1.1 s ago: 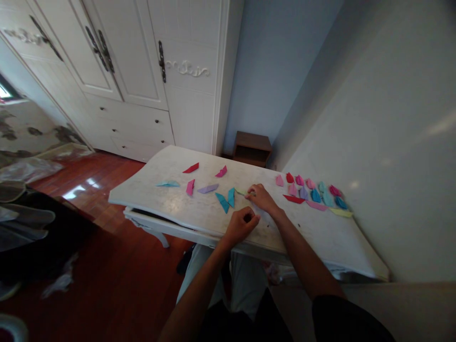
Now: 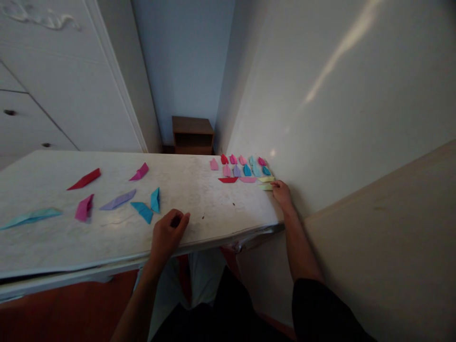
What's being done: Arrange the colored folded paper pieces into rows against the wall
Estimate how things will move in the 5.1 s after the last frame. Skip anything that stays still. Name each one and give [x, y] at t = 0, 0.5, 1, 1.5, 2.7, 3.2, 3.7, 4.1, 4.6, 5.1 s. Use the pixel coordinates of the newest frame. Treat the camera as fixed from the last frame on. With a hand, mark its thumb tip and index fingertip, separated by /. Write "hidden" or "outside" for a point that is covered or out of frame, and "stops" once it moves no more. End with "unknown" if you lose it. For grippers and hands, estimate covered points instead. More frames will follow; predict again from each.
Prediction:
blue paper boat: [155, 200] [155, 200] [155, 200] [155, 200] [159, 199] [183, 196] [235, 189] [251, 187] [251, 190] [251, 186]
left hand: [189, 215]/[183, 224] [189, 214]/[183, 224] [188, 215]/[183, 225] [186, 217]/[181, 228] [150, 201]/[154, 196] [173, 195]/[168, 187] [226, 182]/[217, 181] [248, 182]/[241, 180] [247, 191]/[244, 185] [250, 189]/[247, 185]
right hand: [275, 185]/[270, 184] [266, 192]/[264, 187] [267, 191]/[267, 184] [219, 213]/[218, 221] [202, 224]/[202, 228] [202, 224]/[202, 229] [203, 223]/[204, 228] [211, 222]/[212, 227] [208, 225]/[207, 229] [208, 227]/[210, 232]

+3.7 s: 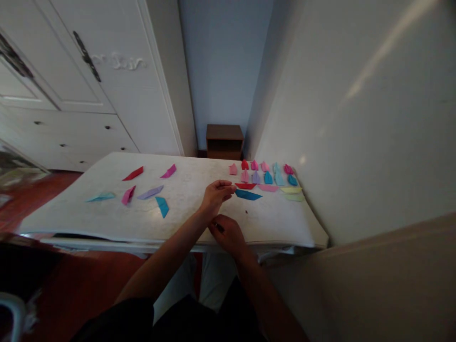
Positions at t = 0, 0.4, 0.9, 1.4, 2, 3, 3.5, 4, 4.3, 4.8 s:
blue paper boat: [247, 195] [268, 196] [268, 199] [271, 195] [272, 194] [268, 196] stops
blue paper boat: [162, 206] [162, 206] [162, 206] [162, 206] [162, 206] [162, 206] [162, 206] [164, 208] [163, 208] [192, 197]
left hand: [236, 187]/[230, 185] [264, 190]/[257, 187] [264, 199]/[262, 192] [269, 198]/[267, 193] [271, 197]/[271, 191] [187, 221]/[187, 223] [190, 234]/[190, 232] [188, 230]/[191, 229] [189, 227]/[191, 227] [186, 222]/[187, 222]
right hand: [211, 224]/[211, 230] [219, 225]/[218, 230] [217, 227]/[215, 232] [216, 229]/[217, 235] [216, 231]/[218, 238] [212, 228]/[214, 235] [169, 209]/[166, 197] [165, 213]/[163, 202] [163, 205]/[165, 199] [196, 198]/[205, 197]

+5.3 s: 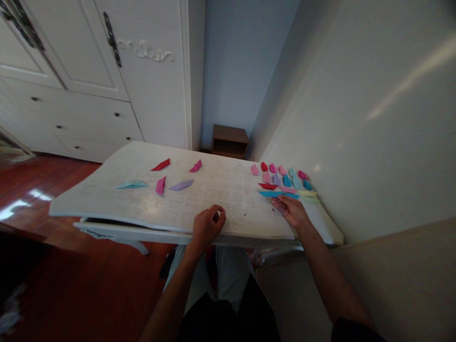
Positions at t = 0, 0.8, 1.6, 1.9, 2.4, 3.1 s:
magenta paper boat: [160, 185] [160, 185] [160, 185] [160, 185] [160, 185] [170, 183]
left hand: [223, 213]/[223, 213] [223, 211]/[222, 213] [223, 212]/[223, 214] [221, 211]/[221, 213] [162, 192]/[157, 185] [163, 189]/[164, 189]
right hand: [276, 196]/[280, 197] [259, 205]/[261, 195] [256, 207]/[256, 197] [242, 212]/[239, 215] [243, 210]/[241, 211] [244, 209]/[241, 210]

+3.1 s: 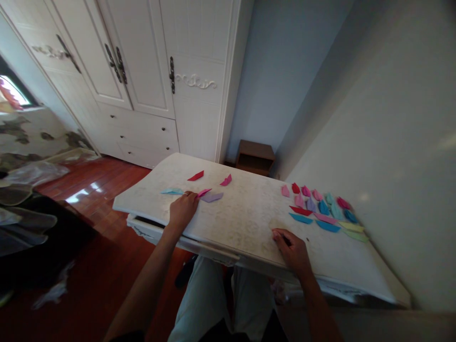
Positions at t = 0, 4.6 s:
magenta paper boat: [203, 193] [361, 243]
left hand: [198, 198]/[197, 198] [334, 231]/[334, 231]
right hand: [275, 232]/[271, 232] [289, 233]/[282, 229]

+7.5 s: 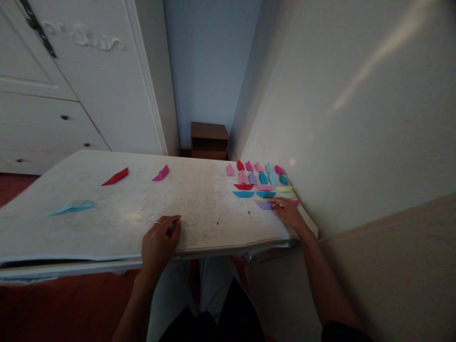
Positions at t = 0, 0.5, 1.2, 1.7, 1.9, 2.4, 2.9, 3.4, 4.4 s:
red paper boat: [116, 177] [116, 177] [116, 177] [116, 177] [116, 177] [119, 180] [124, 187] [199, 189] [246, 200]
left hand: [178, 221]/[179, 218] [178, 220]/[179, 216] [178, 220]/[180, 217] [171, 218]/[176, 216] [137, 202]/[141, 200] [116, 184]/[115, 182] [120, 191]/[118, 190] [187, 189]/[189, 187] [237, 198]/[237, 198]
right hand: [273, 203]/[267, 201] [263, 215]/[259, 207] [262, 215]/[255, 211] [222, 223]/[219, 224] [224, 219]/[222, 220] [223, 222]/[223, 220] [222, 223]/[222, 221] [222, 222]/[219, 222] [225, 223]/[220, 226]

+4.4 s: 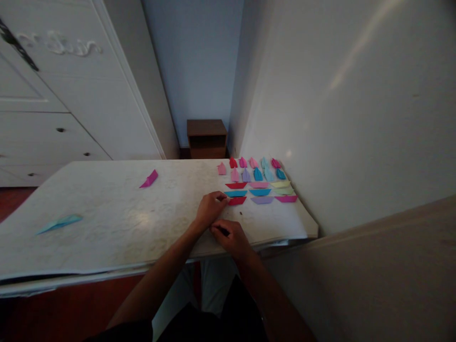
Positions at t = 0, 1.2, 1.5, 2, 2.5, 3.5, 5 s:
magenta paper boat: [150, 180] [150, 180] [150, 180] [148, 184] [131, 191] [277, 207] [270, 211]
left hand: [227, 200]/[228, 199] [179, 217]/[182, 215] [146, 225]/[152, 222] [142, 224]/[150, 221] [141, 225]/[149, 222] [151, 229]/[155, 225] [152, 230]/[156, 226]
right hand: [212, 229]/[208, 232] [209, 223]/[209, 224] [179, 205]/[181, 198] [153, 185]/[146, 184] [134, 196]/[139, 188] [287, 204]/[283, 201] [214, 229]/[210, 228]

